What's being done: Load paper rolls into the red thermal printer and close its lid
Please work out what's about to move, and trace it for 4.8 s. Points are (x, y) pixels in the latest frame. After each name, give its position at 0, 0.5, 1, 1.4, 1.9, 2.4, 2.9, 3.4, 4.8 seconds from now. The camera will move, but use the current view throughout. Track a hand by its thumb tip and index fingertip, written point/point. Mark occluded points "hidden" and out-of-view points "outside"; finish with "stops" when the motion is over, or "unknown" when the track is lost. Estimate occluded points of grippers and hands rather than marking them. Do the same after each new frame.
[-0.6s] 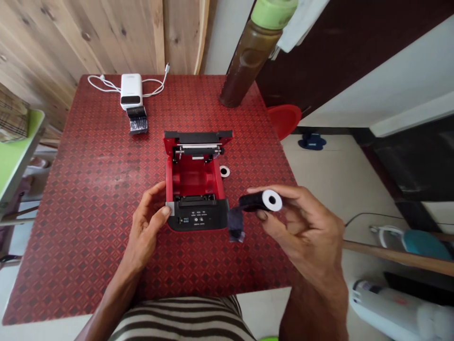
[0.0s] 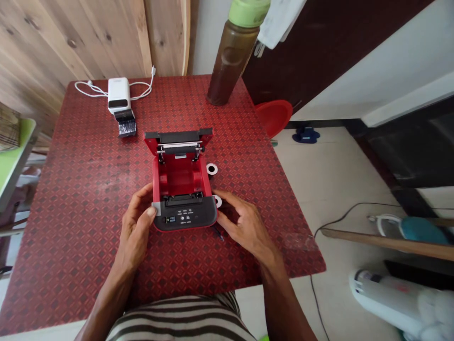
black paper roll with crinkled tail: (211, 170) (211, 170) (255, 174) (184, 186) (178, 180) (180, 183) (176, 183) (180, 184) hidden
left hand: (152, 205)/(155, 185) (151, 205)/(154, 185) (153, 205)/(155, 185) (156, 205)/(157, 186) (156, 203)/(158, 186) (156, 204)/(157, 185) (156, 206)/(157, 187) (140, 142)/(153, 136) (158, 202)/(155, 179)
right hand: (216, 210)/(205, 194) (213, 181)/(212, 167) (242, 182)/(245, 168) (191, 194)/(181, 180) (191, 182)/(180, 187) (186, 181)/(184, 186) (182, 201)/(172, 195) (191, 196)/(181, 201) (206, 222)/(217, 191)

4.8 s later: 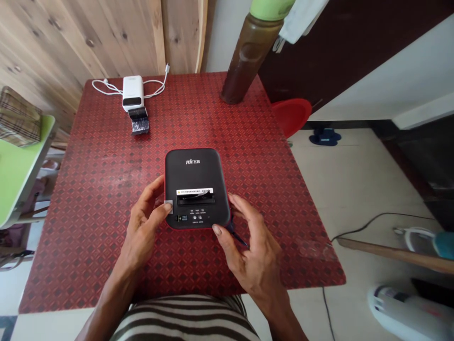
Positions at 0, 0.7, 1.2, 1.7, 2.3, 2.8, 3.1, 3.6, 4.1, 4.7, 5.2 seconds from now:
black paper roll with white ends: (230, 202) (230, 202) (230, 202) (230, 202) (230, 202) (230, 202) (230, 202) (240, 203) (192, 184) stops
black paper roll with crinkled tail: hidden (193, 184) (193, 184) (186, 182) (268, 149) (230, 170) stops
right hand: (218, 223)/(231, 192) (214, 224)/(236, 195) (219, 191)/(204, 186) (190, 177)/(182, 179) (262, 151)/(273, 144) (223, 173)/(229, 168) (231, 181)/(235, 166) (240, 209)/(231, 194) (200, 183)/(190, 188) (198, 176)/(187, 182) (192, 199)/(187, 207)

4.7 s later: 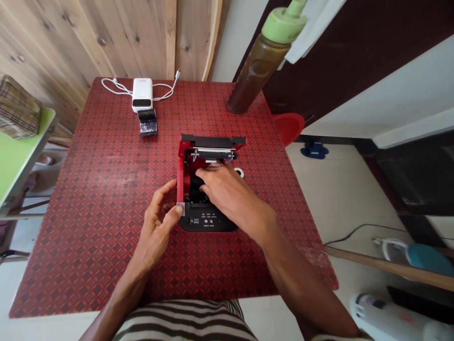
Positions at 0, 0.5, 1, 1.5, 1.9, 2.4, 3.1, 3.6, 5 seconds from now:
black paper roll with white ends: (199, 185) (202, 186) (204, 189) hidden hidden hidden hidden (202, 190) (259, 206)
left hand: (183, 202)/(179, 181) (181, 203)/(178, 183) (181, 147)/(184, 131) (188, 192)/(173, 163) (189, 193)/(181, 168) (179, 202)/(177, 180) (181, 203)/(177, 181) (182, 203)/(177, 181) (177, 205)/(174, 182)
right hand: (206, 179)/(195, 185) (204, 201)/(199, 209) (215, 204)/(207, 208) (216, 214)/(208, 212) (213, 208)/(216, 190) (229, 219)/(243, 190) (225, 221)/(240, 192) (228, 220)/(243, 191) (250, 208)/(259, 205)

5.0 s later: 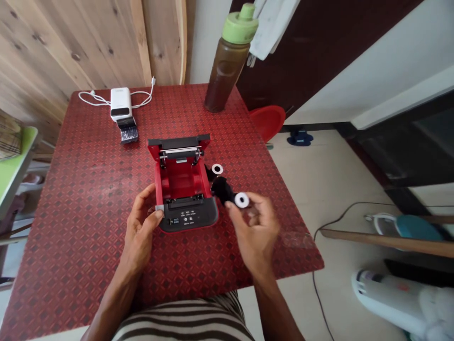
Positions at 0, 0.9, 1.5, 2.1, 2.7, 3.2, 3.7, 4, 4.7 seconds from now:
black paper roll with white ends: (236, 199) (220, 215) stops
black paper roll with crinkled tail: (216, 170) (216, 170) (245, 179) (178, 185) (172, 184) (176, 185) hidden hidden hidden
left hand: (160, 208)/(156, 186) (158, 208)/(156, 187) (160, 208)/(157, 186) (162, 207)/(158, 186) (164, 207)/(160, 186) (147, 159)/(149, 142) (163, 190)/(151, 174) (164, 194)/(157, 175) (162, 210)/(158, 187)
right hand: (230, 202)/(238, 198) (220, 182)/(223, 166) (234, 191)/(228, 175) (188, 183)/(179, 184) (190, 195)/(165, 193) (191, 199)/(180, 205) (188, 208)/(178, 205) (187, 205)/(187, 186) (210, 224)/(216, 201)

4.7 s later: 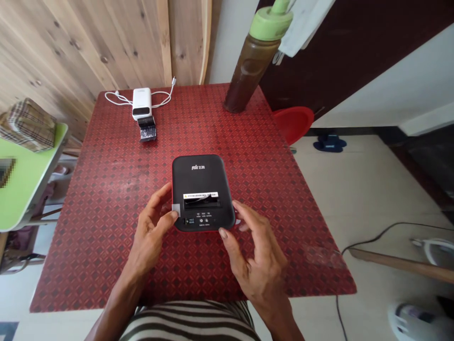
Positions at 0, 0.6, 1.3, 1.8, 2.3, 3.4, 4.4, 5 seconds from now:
black paper roll with white ends: (238, 220) (238, 220) (238, 220) (238, 220) (238, 220) (238, 220) (239, 208) (196, 183)
black paper roll with crinkled tail: hidden hidden (193, 184) (190, 181) (191, 181) (234, 179) stops
right hand: (226, 227)/(235, 204) (222, 227)/(240, 203) (196, 181)/(191, 185) (197, 179)/(188, 177) (196, 179)/(189, 180) (221, 180)/(228, 177) (236, 221)/(231, 207) (201, 186)/(197, 189)

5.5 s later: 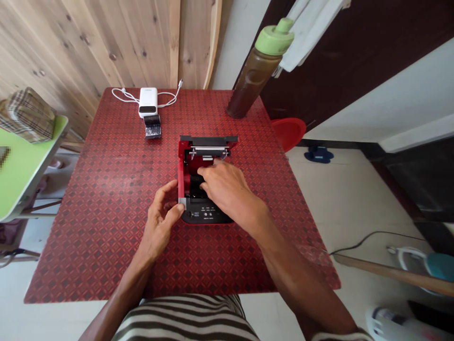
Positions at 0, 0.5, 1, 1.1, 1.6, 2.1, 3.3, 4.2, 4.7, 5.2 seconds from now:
black paper roll with white ends: (199, 183) (202, 185) (203, 186) (204, 187) hidden hidden (203, 185) (203, 182) (199, 183) (262, 184)
left hand: (183, 201)/(180, 182) (184, 202)/(180, 183) (177, 156)/(174, 135) (181, 148)/(183, 134) (189, 188)/(180, 167) (187, 190)/(180, 172) (184, 203)/(180, 186) (182, 202)/(180, 186) stops
right hand: (205, 179)/(200, 184) (205, 196)/(203, 206) (217, 195)/(209, 208) (223, 201)/(212, 214) (220, 206)/(212, 211) (217, 210)/(209, 201) (222, 223)/(231, 205) (200, 176)/(204, 196) (198, 176)/(194, 180) (254, 192)/(256, 186)

